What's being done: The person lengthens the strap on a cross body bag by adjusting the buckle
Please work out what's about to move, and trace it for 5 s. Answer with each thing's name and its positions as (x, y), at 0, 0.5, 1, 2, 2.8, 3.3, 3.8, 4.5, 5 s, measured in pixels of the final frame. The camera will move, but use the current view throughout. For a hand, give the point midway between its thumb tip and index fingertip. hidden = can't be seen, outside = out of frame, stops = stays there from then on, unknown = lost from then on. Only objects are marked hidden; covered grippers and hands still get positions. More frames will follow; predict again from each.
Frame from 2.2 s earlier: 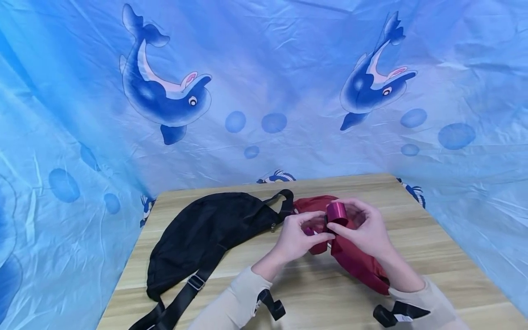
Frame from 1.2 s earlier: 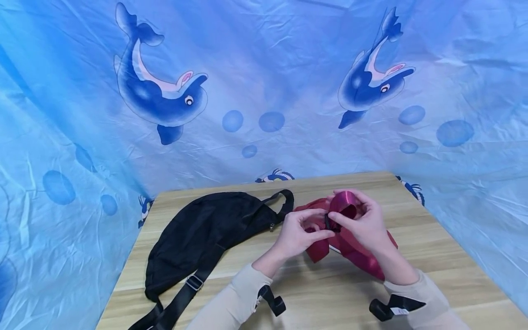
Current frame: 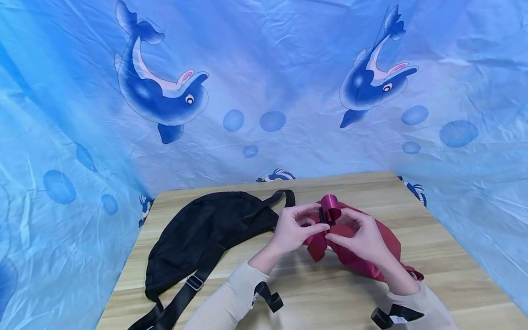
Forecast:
red cross body bag: (348, 237) (350, 237) (350, 239) (349, 246) (351, 248) (353, 248) (358, 242) stops
left hand: (323, 218) (324, 216) (323, 217) (326, 229) (326, 222) (327, 225) (324, 218) stops
right hand: (326, 229) (324, 230) (323, 233) (329, 227) (330, 212) (332, 207) (326, 231) (327, 238) (324, 238)

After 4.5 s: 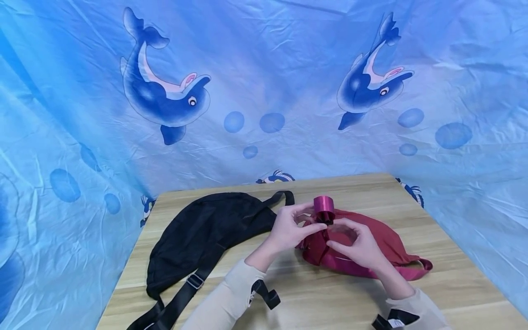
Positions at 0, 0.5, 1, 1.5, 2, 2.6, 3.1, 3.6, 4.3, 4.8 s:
left hand: (322, 217) (323, 218) (324, 221) (325, 221) (326, 227) (327, 227) (327, 229) (325, 221) (327, 224) (329, 227)
right hand: (326, 236) (323, 236) (322, 236) (326, 233) (328, 225) (337, 210) (338, 205) (338, 212) (325, 238) (324, 241)

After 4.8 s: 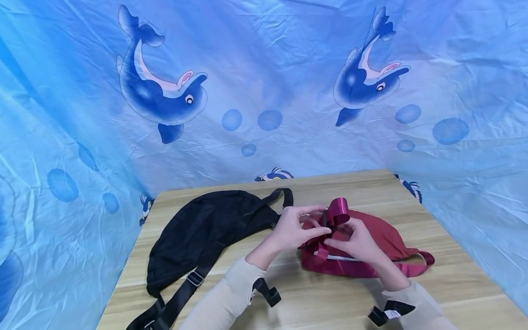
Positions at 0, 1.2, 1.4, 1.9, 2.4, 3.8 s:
left hand: (326, 221) (321, 215) (324, 218) (324, 221) (323, 219) (321, 211)
right hand: (322, 235) (326, 227) (329, 217) (327, 215) (325, 208) (326, 228)

